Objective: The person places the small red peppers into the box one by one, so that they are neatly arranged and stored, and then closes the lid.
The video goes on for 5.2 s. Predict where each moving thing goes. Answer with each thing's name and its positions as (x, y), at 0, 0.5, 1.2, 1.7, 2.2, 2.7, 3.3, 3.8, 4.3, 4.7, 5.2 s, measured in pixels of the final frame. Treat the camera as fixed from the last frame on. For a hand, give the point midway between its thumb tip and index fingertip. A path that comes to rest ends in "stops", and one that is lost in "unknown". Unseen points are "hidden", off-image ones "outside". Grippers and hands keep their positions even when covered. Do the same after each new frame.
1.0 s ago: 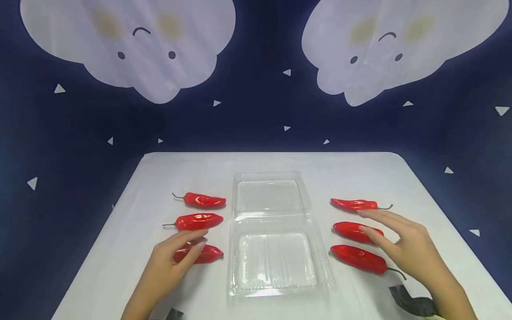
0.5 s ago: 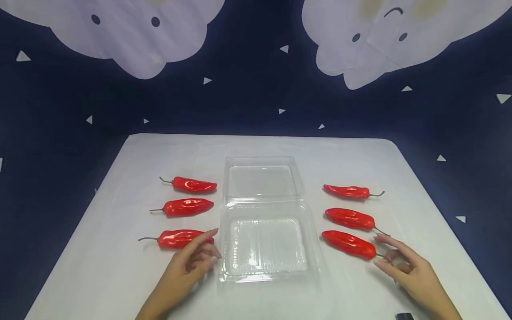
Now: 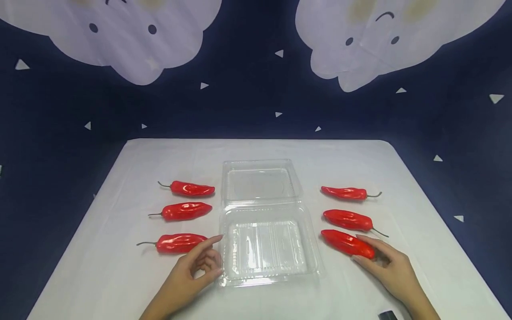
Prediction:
red pepper: (349, 244) (352, 240) (309, 217) (269, 222) (262, 229) stops
right hand: (357, 247) (360, 244) (318, 219) (280, 223) (271, 231) (271, 229) (271, 230) (287, 221) (327, 208) (366, 205) (372, 211)

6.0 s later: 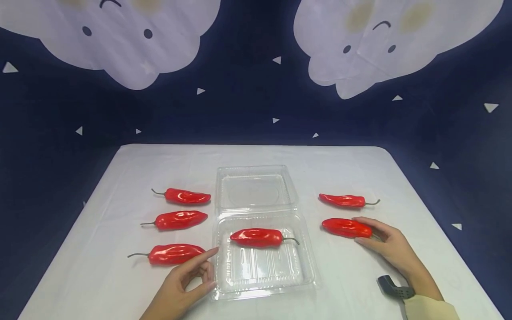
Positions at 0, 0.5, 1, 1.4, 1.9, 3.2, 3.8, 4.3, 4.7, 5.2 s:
red pepper: (347, 228) (350, 222) (350, 211) (331, 208) (282, 229) (257, 252) stops
right hand: (357, 228) (362, 224) (362, 216) (344, 212) (296, 229) (270, 252) (268, 255) (281, 240) (318, 215) (344, 202)

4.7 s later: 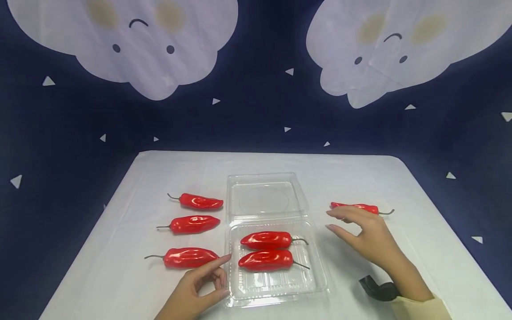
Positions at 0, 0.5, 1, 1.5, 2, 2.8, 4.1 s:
red pepper: (356, 208) (356, 208) (355, 209) (354, 209) (355, 210) (326, 219) (269, 273)
right hand: (330, 222) (356, 210) (368, 209) (365, 212) (366, 213) (339, 224) (281, 274)

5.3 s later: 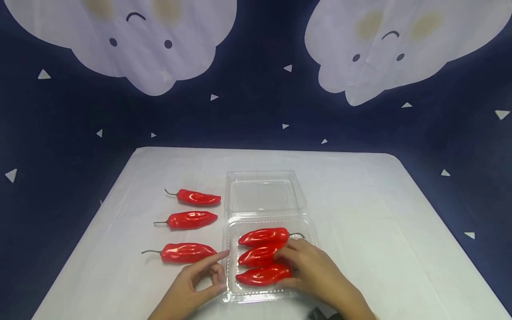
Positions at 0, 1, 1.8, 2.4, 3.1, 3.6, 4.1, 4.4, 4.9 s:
red pepper: (189, 252) (189, 252) (189, 252) (191, 256) (189, 253) (185, 244) (214, 226) (240, 226) (268, 232)
left hand: (228, 268) (153, 246) (168, 246) (175, 254) (174, 253) (168, 245) (196, 226) (224, 226) (256, 236)
right hand: (275, 273) (319, 231) (314, 235) stops

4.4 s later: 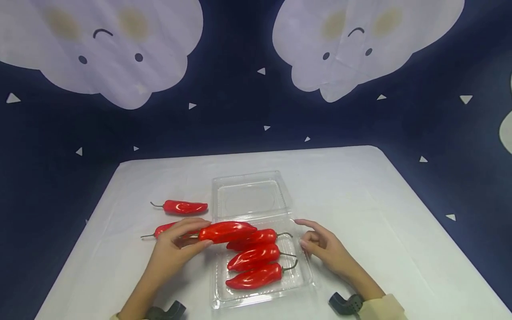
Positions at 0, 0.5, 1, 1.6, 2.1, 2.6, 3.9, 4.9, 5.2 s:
red pepper: (227, 231) (255, 234) (259, 230) stops
red pepper: (176, 230) (176, 230) (176, 230) (176, 230) (176, 230) (180, 229) (174, 222) (245, 242) (256, 251)
left hand: (211, 233) (243, 239) (247, 237) (226, 233) (167, 234) (161, 233) (157, 230) (225, 247) (244, 256)

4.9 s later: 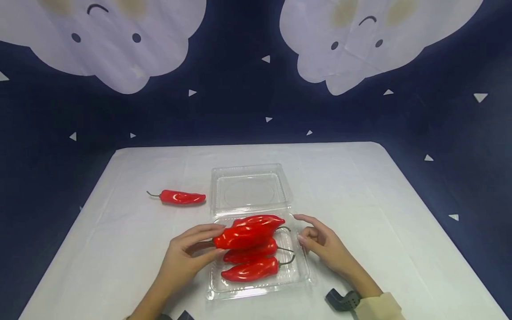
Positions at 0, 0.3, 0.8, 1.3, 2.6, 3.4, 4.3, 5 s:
red pepper: (242, 236) (253, 246) (258, 244) (259, 246) (261, 249) stops
red pepper: (182, 197) (182, 197) (182, 197) (182, 197) (182, 197) (191, 199) (188, 196) (255, 251)
left hand: (222, 241) (241, 252) (247, 252) (243, 249) (164, 194) (176, 202) (171, 201) (232, 252)

